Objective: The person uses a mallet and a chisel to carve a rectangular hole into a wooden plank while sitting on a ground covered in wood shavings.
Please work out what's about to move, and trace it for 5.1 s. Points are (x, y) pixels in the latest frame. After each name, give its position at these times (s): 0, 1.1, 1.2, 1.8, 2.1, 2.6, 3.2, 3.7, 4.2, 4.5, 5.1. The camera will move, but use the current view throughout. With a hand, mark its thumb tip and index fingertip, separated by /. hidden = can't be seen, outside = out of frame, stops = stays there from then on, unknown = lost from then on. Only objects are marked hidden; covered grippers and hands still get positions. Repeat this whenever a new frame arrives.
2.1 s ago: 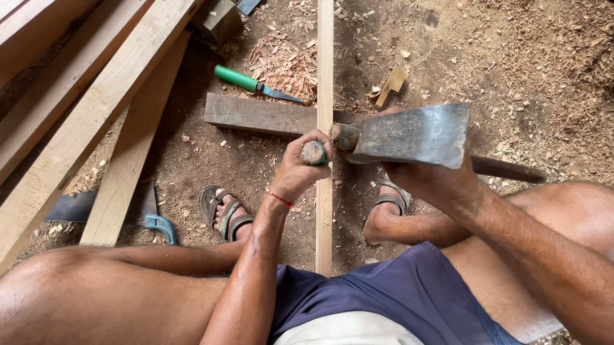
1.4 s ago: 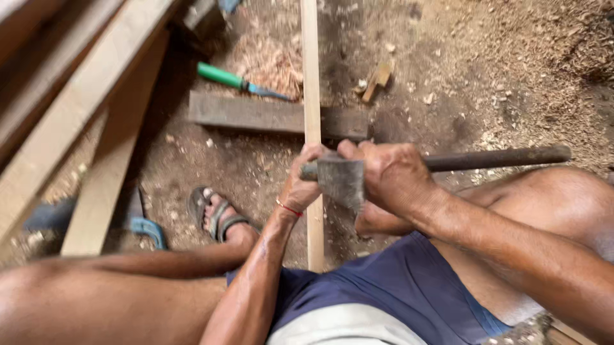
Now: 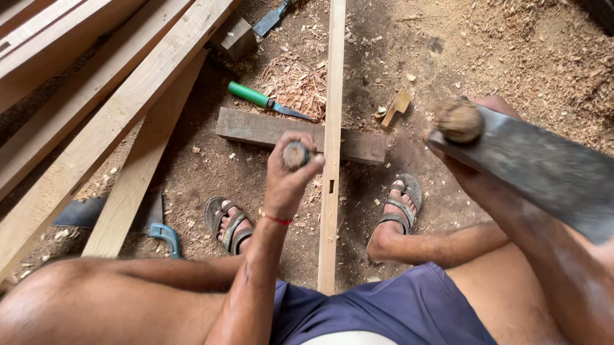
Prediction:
wooden-handled mortise chisel: (297, 155) (288, 159) (296, 165) (321, 177) (325, 176) (324, 180) (321, 180) (315, 177) (310, 177) (309, 184) (320, 190)
wooden-handled iron adze (mallet): (513, 158) (476, 151) (475, 150) (468, 171) (447, 173) (394, 179) (398, 180) (391, 177) (390, 175) (388, 179) (395, 184)
left hand: (322, 160)/(311, 149) (310, 167)/(301, 157) (317, 174)/(311, 163) (334, 192)/(334, 182) (337, 191)/(337, 181) (351, 177)/(350, 173) (347, 175)/(349, 172) (342, 187)/(343, 172) (338, 180)/(339, 176) (340, 191)/(342, 177) (349, 193)/(345, 180)
right hand: (432, 136)/(446, 124) (426, 166)/(440, 150) (423, 163)/(437, 147) (393, 184)/(403, 158) (379, 215)/(377, 160) (372, 177)/(361, 157) (371, 168)/(358, 156) (373, 191)/(358, 161) (364, 181)/(356, 164) (354, 175)/(346, 164) (361, 182)/(354, 158)

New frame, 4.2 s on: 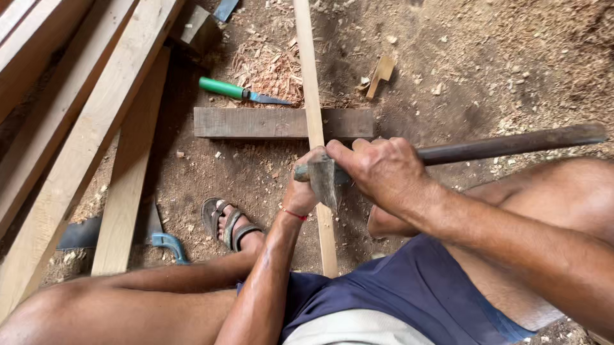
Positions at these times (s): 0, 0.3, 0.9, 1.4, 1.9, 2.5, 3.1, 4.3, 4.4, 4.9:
wooden-handled mortise chisel: (303, 173) (303, 181) (314, 187) (309, 177) (313, 169) (315, 179) (317, 171) (240, 134) (256, 142) (285, 179)
wooden-handled iron adze (mallet): (384, 163) (383, 166) (388, 175) (386, 170) (387, 166) (389, 171) (400, 160) (486, 134) (481, 136) (502, 140)
left hand: (333, 172)/(333, 166) (337, 183)/(337, 168) (346, 185)/(339, 172) (345, 176)/(337, 163) (348, 168)/(346, 157) (343, 178)/(338, 162) (346, 173)/(344, 162) (268, 126)/(259, 128) (285, 138)/(277, 141) (309, 190)/(303, 176)
right hand: (357, 173)/(345, 157) (346, 167)/(336, 158) (351, 177)/(339, 154) (355, 182)/(341, 158) (356, 158)/(346, 147) (361, 164)/(353, 157) (362, 157)/(353, 146) (442, 147)/(463, 129) (438, 146)/(460, 128) (411, 166)/(428, 138)

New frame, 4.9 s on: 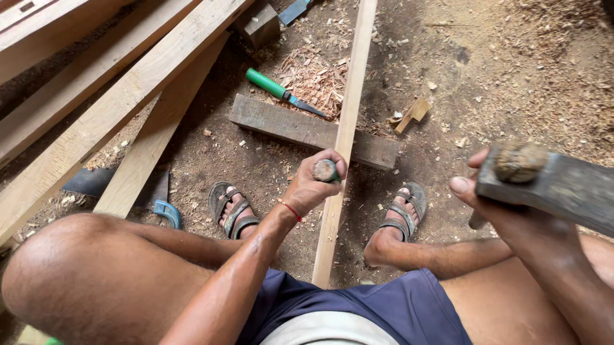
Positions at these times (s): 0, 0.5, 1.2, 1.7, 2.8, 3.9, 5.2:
wooden-handled mortise chisel: (326, 172) (344, 192) (338, 192) (335, 183) (285, 100) (308, 119) (328, 164)
wooden-handled iron adze (mallet): (542, 184) (539, 246) (403, 219) (405, 209) (460, 169) (464, 172) (438, 173)
left hand: (344, 187)/(343, 174) (353, 199)/(357, 190) (362, 197)/(365, 184) (365, 190)/(364, 180) (331, 109)/(314, 98) (341, 129)/(329, 118) (346, 185)/(342, 174)
right hand: (455, 187)/(474, 169) (432, 219)/(457, 182) (372, 201)/(383, 194) (373, 189)/(376, 182) (416, 157)/(435, 143) (412, 149)/(415, 149) (387, 156)/(405, 144)

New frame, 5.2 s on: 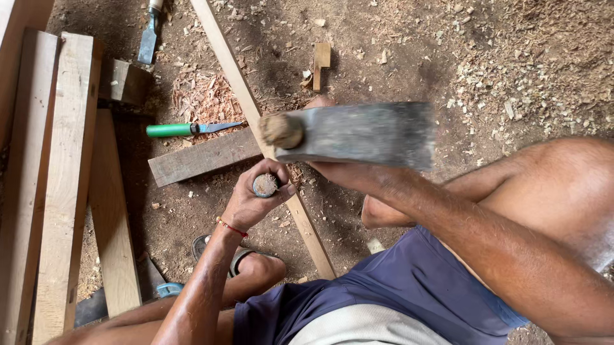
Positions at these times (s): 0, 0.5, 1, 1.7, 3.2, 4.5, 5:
wooden-handled mortise chisel: (266, 185) (270, 190) (267, 186) (267, 192) (287, 177) (282, 194) (283, 195)
wooden-handled iron adze (mallet): (350, 134) (336, 172) (331, 172) (331, 177) (359, 124) (340, 178) (340, 185)
left hand: (295, 191)/(285, 184) (308, 193)/(302, 173) (309, 191)/(303, 167) (305, 193)/(300, 164) (308, 188)/(301, 177) (312, 196)/(306, 179) (303, 200)/(300, 181)
right hand: (293, 154)/(304, 130) (318, 177)/(315, 172) (317, 175)/(320, 176) (309, 180)/(317, 175) (315, 165)/(320, 137) (306, 189)/(317, 170) (308, 184)/(309, 178)

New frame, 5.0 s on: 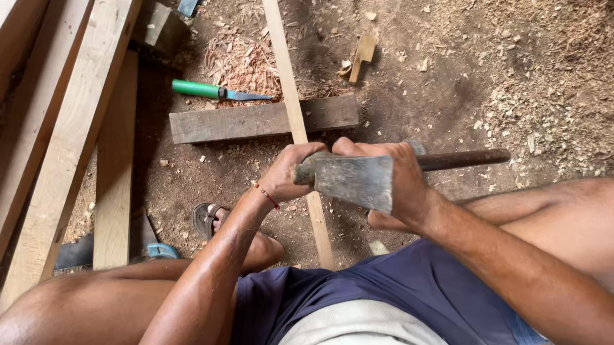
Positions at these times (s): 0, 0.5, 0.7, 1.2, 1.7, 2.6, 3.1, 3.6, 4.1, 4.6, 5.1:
wooden-handled mortise chisel: (302, 174) (303, 179) (309, 161) (300, 140) (313, 156) (310, 173) (306, 170) (306, 174) (304, 155) (313, 175) (315, 167)
wooden-handled iron adze (mallet): (369, 176) (363, 176) (393, 154) (415, 121) (412, 137) (376, 164) (375, 157) (373, 159) (382, 137) (378, 159) (397, 131)
left hand: (321, 184)/(322, 165) (329, 192)/(330, 170) (339, 175)/(328, 163) (318, 156)/(309, 129) (339, 162)/(330, 155) (346, 180)/(344, 151) (345, 182)/(341, 159) (342, 189)/(343, 172) (331, 169)/(325, 153) (345, 186)/(339, 169) (328, 177)/(327, 150)
right hand: (337, 168)/(340, 162) (333, 174)/(340, 158) (391, 105)/(381, 105) (351, 128)/(359, 115) (337, 139)/(349, 131) (362, 167)/(365, 166) (359, 160)/(359, 153) (359, 173)/(365, 167) (356, 147)/(351, 128) (373, 166)/(367, 159) (371, 155)/(365, 140)

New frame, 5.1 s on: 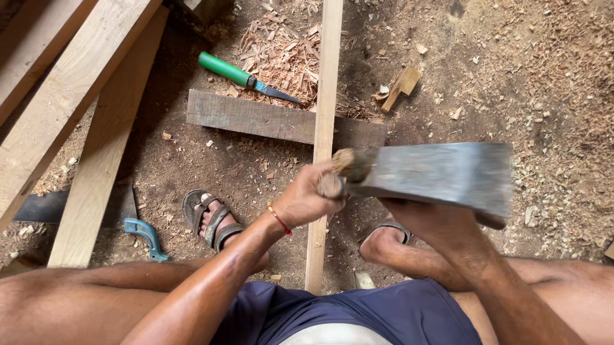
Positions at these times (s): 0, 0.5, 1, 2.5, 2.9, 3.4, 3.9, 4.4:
wooden-handled mortise chisel: (331, 187) (312, 157) (323, 150) (333, 178) (334, 174) (335, 174) (337, 172) (344, 175)
wooden-handled iron adze (mallet): (427, 177) (461, 161) (479, 175) (457, 230) (407, 187) (408, 205) (401, 202) (423, 225)
left hand: (341, 200)/(349, 174) (337, 175)/(329, 162) (338, 169)/(336, 152) (335, 197)/(344, 181) (338, 192)/(350, 168) (333, 185)/(349, 163) (337, 183)/(354, 153) (337, 192)/(358, 159)
right hand: (392, 192)/(391, 175) (381, 190)/(395, 172) (398, 176)/(425, 147) (384, 218)/(392, 196) (383, 185)/(391, 185) (373, 200)/(376, 187) (368, 194)/(368, 187) (378, 207)/(377, 197)

